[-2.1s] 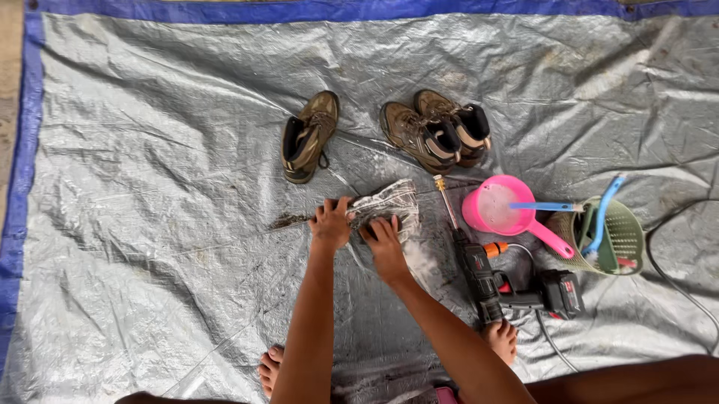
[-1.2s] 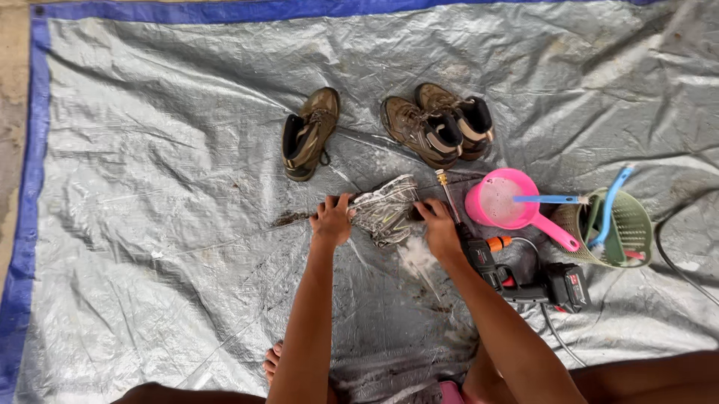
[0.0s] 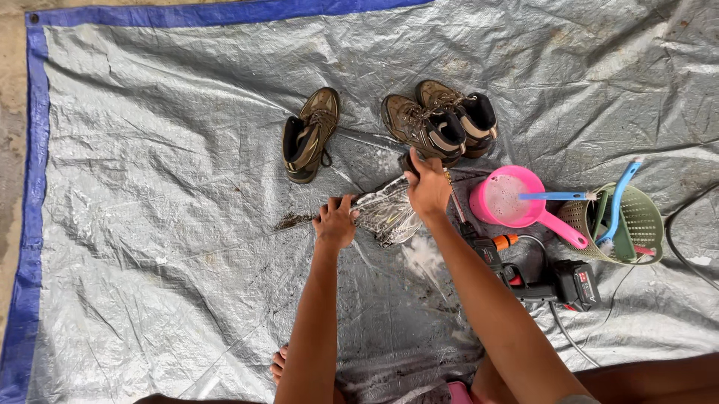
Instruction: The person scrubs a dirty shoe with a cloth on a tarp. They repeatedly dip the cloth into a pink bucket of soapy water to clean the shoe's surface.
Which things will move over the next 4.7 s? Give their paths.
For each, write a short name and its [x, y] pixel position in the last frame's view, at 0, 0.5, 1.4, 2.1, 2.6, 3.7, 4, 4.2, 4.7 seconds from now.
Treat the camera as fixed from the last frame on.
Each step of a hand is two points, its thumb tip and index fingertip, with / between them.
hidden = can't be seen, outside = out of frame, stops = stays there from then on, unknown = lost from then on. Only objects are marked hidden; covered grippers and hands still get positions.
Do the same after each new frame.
small dark scrub brush: [411, 165] [416, 173] [428, 208] [418, 199] [414, 184] [402, 198] [393, 191] [401, 185] [386, 195]
right hand: [407, 169]/[412, 148] [414, 179]/[419, 161] [422, 214]/[431, 197] [408, 203]/[417, 185] [420, 188]/[407, 172] [406, 207]/[394, 189] [391, 198]/[383, 182] [405, 186]/[393, 175] [388, 200]/[374, 189]

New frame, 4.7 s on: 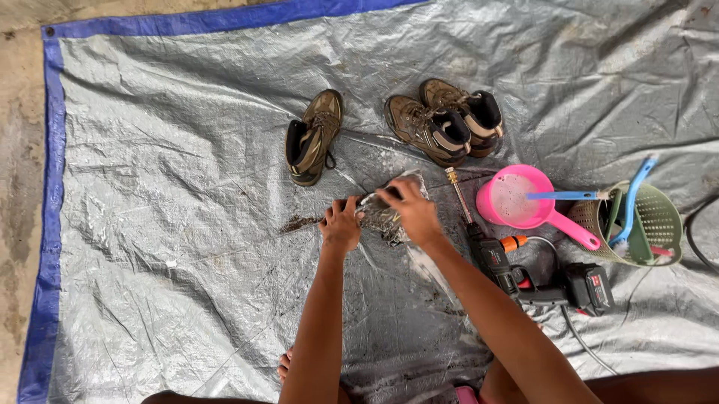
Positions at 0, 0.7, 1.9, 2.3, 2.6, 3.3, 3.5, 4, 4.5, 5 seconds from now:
small dark scrub brush: [390, 196] [424, 176] [415, 178] [409, 177] [417, 199] [417, 211] [411, 189] [423, 208] [423, 220] [422, 191]
right hand: [392, 201]/[377, 190] [424, 184]/[423, 167] [408, 181]/[420, 159] [400, 182]/[407, 160] [410, 208]/[420, 187] [410, 220]/[419, 200] [403, 195]/[412, 174] [413, 214]/[423, 195] [416, 230]/[425, 210] [415, 197]/[425, 176]

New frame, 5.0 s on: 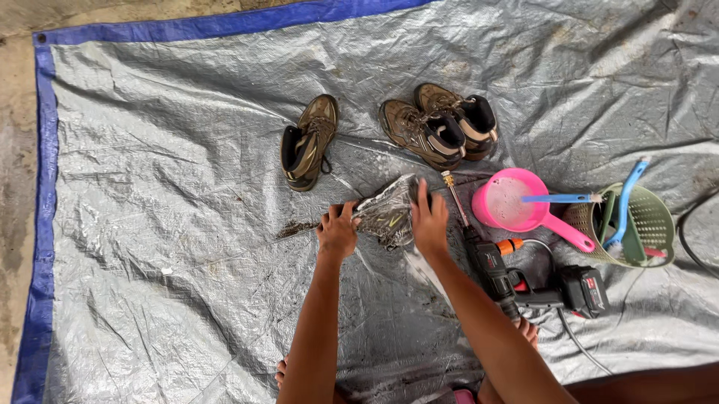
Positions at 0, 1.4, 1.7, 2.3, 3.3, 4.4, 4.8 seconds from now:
small dark scrub brush: [419, 195] [420, 206] [404, 189] [396, 195] [413, 210] [405, 203] [396, 219]
left hand: [357, 219]/[354, 205] [359, 219]/[354, 204] [360, 218]/[354, 204] [359, 218]/[355, 205] [360, 218]/[353, 208] [408, 246]/[375, 202] [406, 280]/[394, 224]
right hand: [412, 201]/[422, 180] [412, 216]/[419, 195] [396, 193]/[403, 172] [388, 202]/[394, 182] [407, 218]/[410, 195] [403, 204]/[404, 184] [386, 221]/[390, 207]

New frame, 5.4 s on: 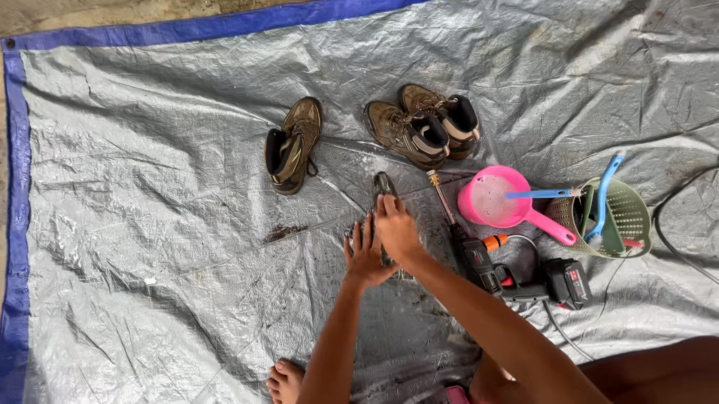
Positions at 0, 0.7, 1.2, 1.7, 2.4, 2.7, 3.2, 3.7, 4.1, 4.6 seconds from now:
soapy brown hiking boot: [379, 222] [375, 225] [376, 227] [382, 238] [379, 236] [375, 238] [393, 233] stops
small dark scrub brush: [384, 206] [379, 210] [386, 210] [388, 205] [386, 210] [379, 183] [485, 181] [480, 190] [483, 196] [391, 214]
left hand: [403, 263]/[382, 220] [402, 271]/[386, 228] [403, 271]/[383, 222] [400, 280]/[374, 220] [396, 279]/[373, 222] [397, 278]/[372, 223] [405, 267]/[374, 221] [405, 264]/[371, 219] [403, 263]/[372, 219] [399, 268]/[377, 219]
right hand: [377, 212]/[383, 197] [376, 219]/[373, 199] [381, 222]/[384, 198] [389, 214]/[385, 195] [385, 221]/[382, 200] [379, 194]/[378, 175] [479, 188]/[491, 184] [474, 201]/[493, 193] [478, 203]/[493, 198] [384, 225]/[386, 201]

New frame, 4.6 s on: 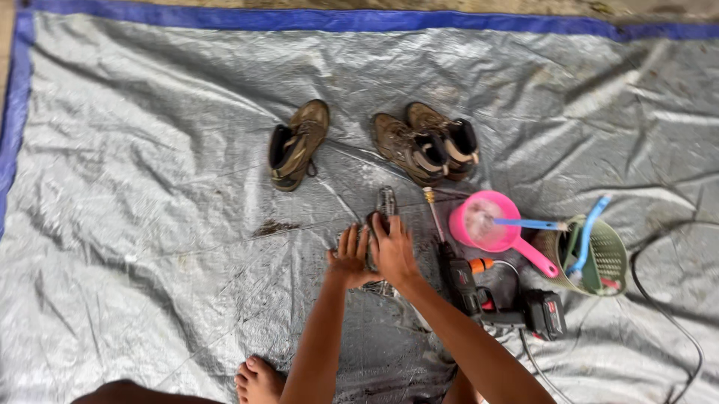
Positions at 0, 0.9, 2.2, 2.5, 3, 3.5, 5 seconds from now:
soapy brown hiking boot: [377, 244] [373, 241] [371, 243] [372, 246] [380, 234] [352, 207] [353, 233]
small dark scrub brush: [379, 223] [376, 186] [374, 197] [373, 193] [388, 188] [378, 211] [373, 239]
left hand: [388, 277]/[366, 228] [393, 269]/[364, 226] [403, 281]/[376, 237] [402, 278]/[377, 236] [404, 273]/[380, 226] [361, 220]/[349, 213] [360, 259]/[357, 240]
right hand: [372, 233]/[373, 210] [372, 199]/[374, 180] [371, 222]/[369, 197] [370, 204]/[370, 188] [383, 199]/[385, 177] [383, 218]/[369, 199] [359, 243]/[364, 229]

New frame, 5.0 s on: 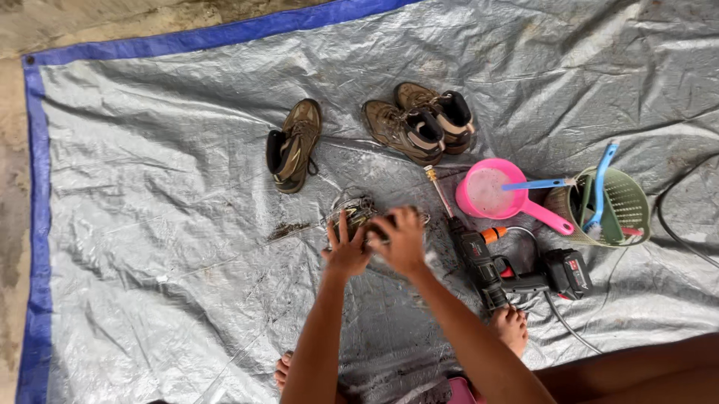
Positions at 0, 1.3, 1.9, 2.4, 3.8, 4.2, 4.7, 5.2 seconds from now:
soapy brown hiking boot: [363, 221] [367, 221] [362, 219] [365, 219] [370, 223] stops
small dark scrub brush: [382, 227] [388, 219] [375, 223] [380, 226] [388, 221] [417, 212] [403, 213] [407, 214]
left hand: [370, 246]/[366, 228] [371, 247]/[372, 213] [368, 251]/[366, 216] [370, 251]/[371, 213] [377, 250]/[366, 206] stops
right hand: [368, 231]/[373, 217] [379, 213]/[387, 208] [357, 230]/[365, 221] [359, 236]/[368, 224] [376, 221]/[382, 213] [402, 208]/[408, 207] [389, 216]/[394, 213] [395, 211]/[406, 203]

